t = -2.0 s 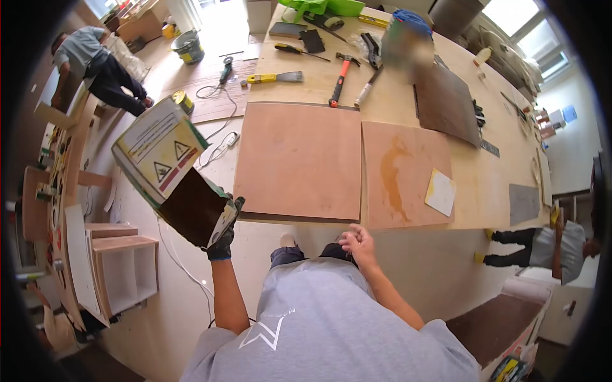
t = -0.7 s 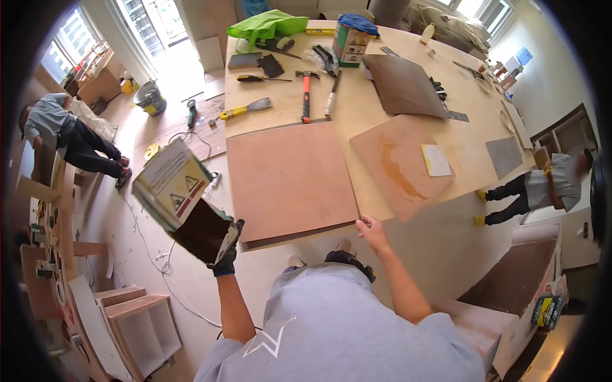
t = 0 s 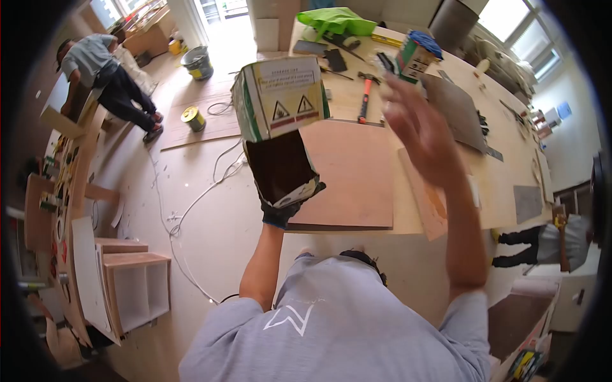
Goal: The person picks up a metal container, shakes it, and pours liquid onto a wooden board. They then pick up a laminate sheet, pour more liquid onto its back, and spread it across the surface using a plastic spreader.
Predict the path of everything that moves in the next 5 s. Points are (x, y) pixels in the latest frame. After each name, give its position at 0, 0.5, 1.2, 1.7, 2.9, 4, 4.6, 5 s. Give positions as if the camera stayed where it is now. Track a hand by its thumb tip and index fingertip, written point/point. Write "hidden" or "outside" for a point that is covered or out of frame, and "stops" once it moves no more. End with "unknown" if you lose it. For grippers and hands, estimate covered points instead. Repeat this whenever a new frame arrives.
cut-open green and white metal can: (280, 132) (338, 111) (390, 80) (428, 101) stops
plain square plywood board: (344, 175) (344, 175) (344, 175) (344, 175) (328, 182) (369, 221) (365, 226) (356, 203)
dark wood-grain laminate sheet with grey back: hidden hidden hidden hidden (339, 121) (322, 156) (304, 163) (233, 161)
left hand: (272, 173)/(292, 162) (304, 140)/(335, 126) (357, 103)/(381, 101) (409, 114)/(409, 115) (262, 174)/(272, 186) (291, 142)/(279, 138) (294, 126)/(286, 128) (171, 142)/(170, 147)
right hand: (382, 119)/(387, 84) (341, 86)/(364, 57) (415, 80)/(440, 61) (441, 89)/(462, 86) (381, 204)/(380, 210) (419, 251)/(406, 251) (417, 251)/(405, 251) (407, 214)/(398, 217)

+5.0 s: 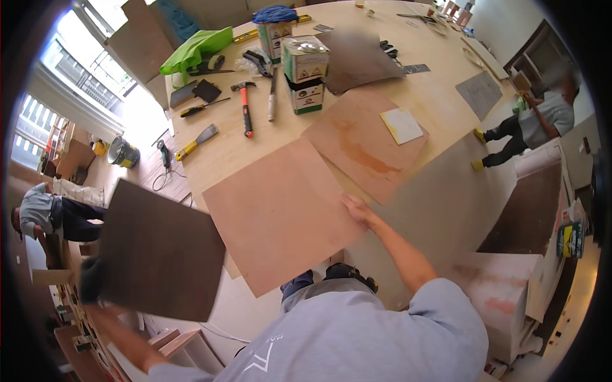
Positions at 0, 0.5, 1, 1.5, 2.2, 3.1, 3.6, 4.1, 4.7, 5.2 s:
plain square plywood board: (285, 215) (203, 280) stops
dark wood-grain laminate sheet with grey back: (161, 250) (141, 246) (238, 197) (269, 207) (266, 205) (270, 205) (277, 203) (283, 202) (265, 209) (261, 229)
white square plastic spreader: (402, 125) (402, 125) (402, 125) (402, 125) (398, 140) (366, 153) (387, 138) (394, 141) stops
left hand: (119, 259)/(122, 262) (87, 265)/(89, 266) (149, 173)/(152, 177) (218, 165)/(208, 154) (243, 254)/(224, 263) (272, 273)/(280, 269) (308, 247)/(313, 248) (284, 248)/(276, 251) (268, 237)/(253, 220) (205, 230)/(200, 225)
right hand: (342, 194)/(338, 199) (376, 194)/(383, 189) (359, 205)/(361, 209) (415, 176)/(422, 175) (401, 146)/(410, 136) (370, 141)/(359, 135) (392, 127)/(392, 122) (351, 174)/(338, 160) (310, 262)/(289, 246) (303, 270)/(283, 267)

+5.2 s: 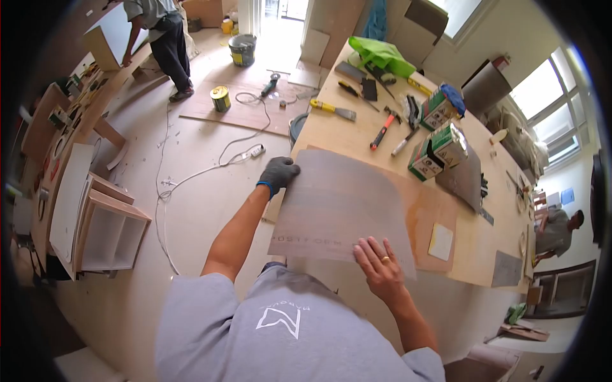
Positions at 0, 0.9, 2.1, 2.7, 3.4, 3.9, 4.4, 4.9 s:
dark wood-grain laminate sheet with grey back: (342, 210) (433, 243) (423, 256) (404, 249) (392, 253) (390, 247) (392, 246) (388, 242)
left hand: (295, 167)/(291, 160) (374, 177)/(374, 173) (390, 187)/(378, 201) (399, 156)/(389, 169) (389, 172)/(386, 185) (394, 166)/(390, 180) (389, 162)/(392, 178) (390, 163)/(390, 177)
right hand: (367, 261)/(360, 247) (479, 298)/(470, 285) (480, 295)/(468, 286) (466, 284)/(450, 275) (454, 277)/(438, 268) (448, 269)/(432, 261) (454, 268)/(439, 259) (447, 264)/(432, 255)

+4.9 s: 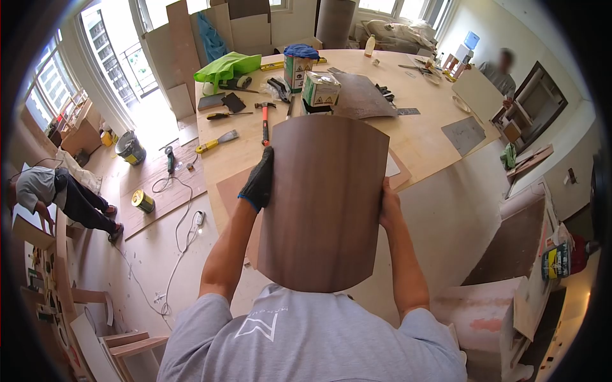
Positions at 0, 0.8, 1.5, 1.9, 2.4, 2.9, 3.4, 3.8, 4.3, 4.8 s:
cut-open green and white metal can: (321, 94) (321, 94) (321, 94) (321, 94) (321, 94) (321, 94) (321, 94) (321, 94) (321, 94) (349, 53)
dark wood-grain laminate sheet with grey back: (323, 202) (304, 181) (298, 173) (304, 177) (261, 193) (270, 207) (279, 207) (277, 206) (270, 212) (270, 212)
left hand: (270, 147)/(283, 155) (226, 142)/(239, 154) (212, 155)/(226, 172) (223, 161)/(223, 160) (192, 163)/(207, 159) (226, 221)/(222, 213) (231, 213)/(225, 207) (235, 213)/(214, 204) (330, 150)/(325, 154) (299, 122)/(320, 129)
right hand: (387, 176)/(372, 181) (382, 160)/(370, 162) (374, 143)/(357, 150) (382, 147)/(367, 155) (313, 217)/(292, 211) (286, 263)/(272, 249) (295, 247)/(280, 237) (323, 197)/(320, 174) (334, 90)/(318, 88) (326, 80)/(313, 83)

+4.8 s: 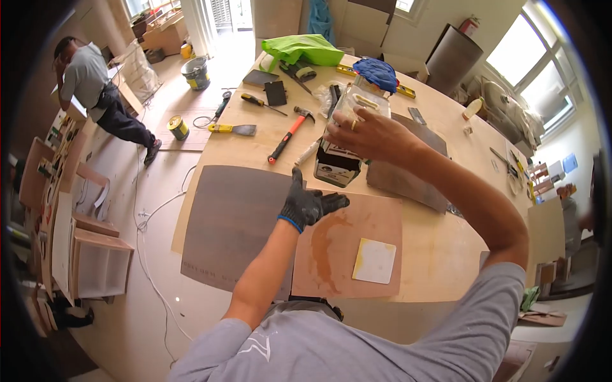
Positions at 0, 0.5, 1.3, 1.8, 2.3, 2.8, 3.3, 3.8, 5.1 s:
cut-open green and white metal can: (349, 138) (201, 190) hidden (72, 291) (86, 250) (70, 265) (87, 256) (84, 267) (129, 233)
left hand: (299, 168)/(328, 186) (244, 167)/(279, 157) (158, 224)/(205, 225) (182, 230)/(214, 219) (176, 231)/(212, 224) (168, 235)/(202, 225) (167, 246)/(192, 231) (161, 246)/(184, 244) (167, 206)/(188, 195)
right hand: (352, 139)/(325, 135) (297, 174)/(246, 173) (153, 220)/(80, 213) (129, 141)/(49, 163) (128, 112)/(42, 140) unknown

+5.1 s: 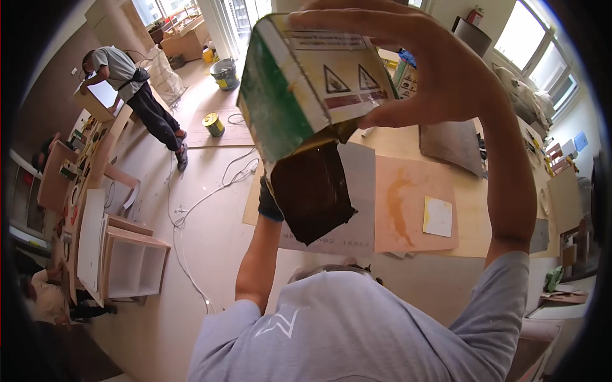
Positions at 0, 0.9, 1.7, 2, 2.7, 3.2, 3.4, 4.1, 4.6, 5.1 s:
cut-open green and white metal can: (311, 129) (269, 106) (299, 128) (317, 132) (310, 117) (274, 76) (274, 81) (248, 171) (250, 174) (273, 174)
white square plastic spreader: (438, 217) (438, 217) (442, 213) (420, 199) (381, 187) (334, 152) (338, 110) (325, 149) (326, 139) (410, 173)
left hand: (263, 161)/(286, 151) (247, 158)/(250, 145) (259, 161)/(248, 146) (257, 138)/(264, 137) (253, 125)/(262, 119) (267, 124)/(276, 113) (292, 144)/(279, 121) (262, 159)/(257, 126) (249, 119)/(258, 122) (276, 111)/(287, 126)
right hand: (372, 109)/(309, 7) (435, 232)/(448, 223) (446, 221)/(453, 218) (433, 214)/(433, 207) (397, 208)/(405, 195) (308, 185)/(342, 151) (296, 172)/(335, 128) (322, 207)/(329, 159) (326, 193)/(329, 150) (399, 194)/(414, 176)

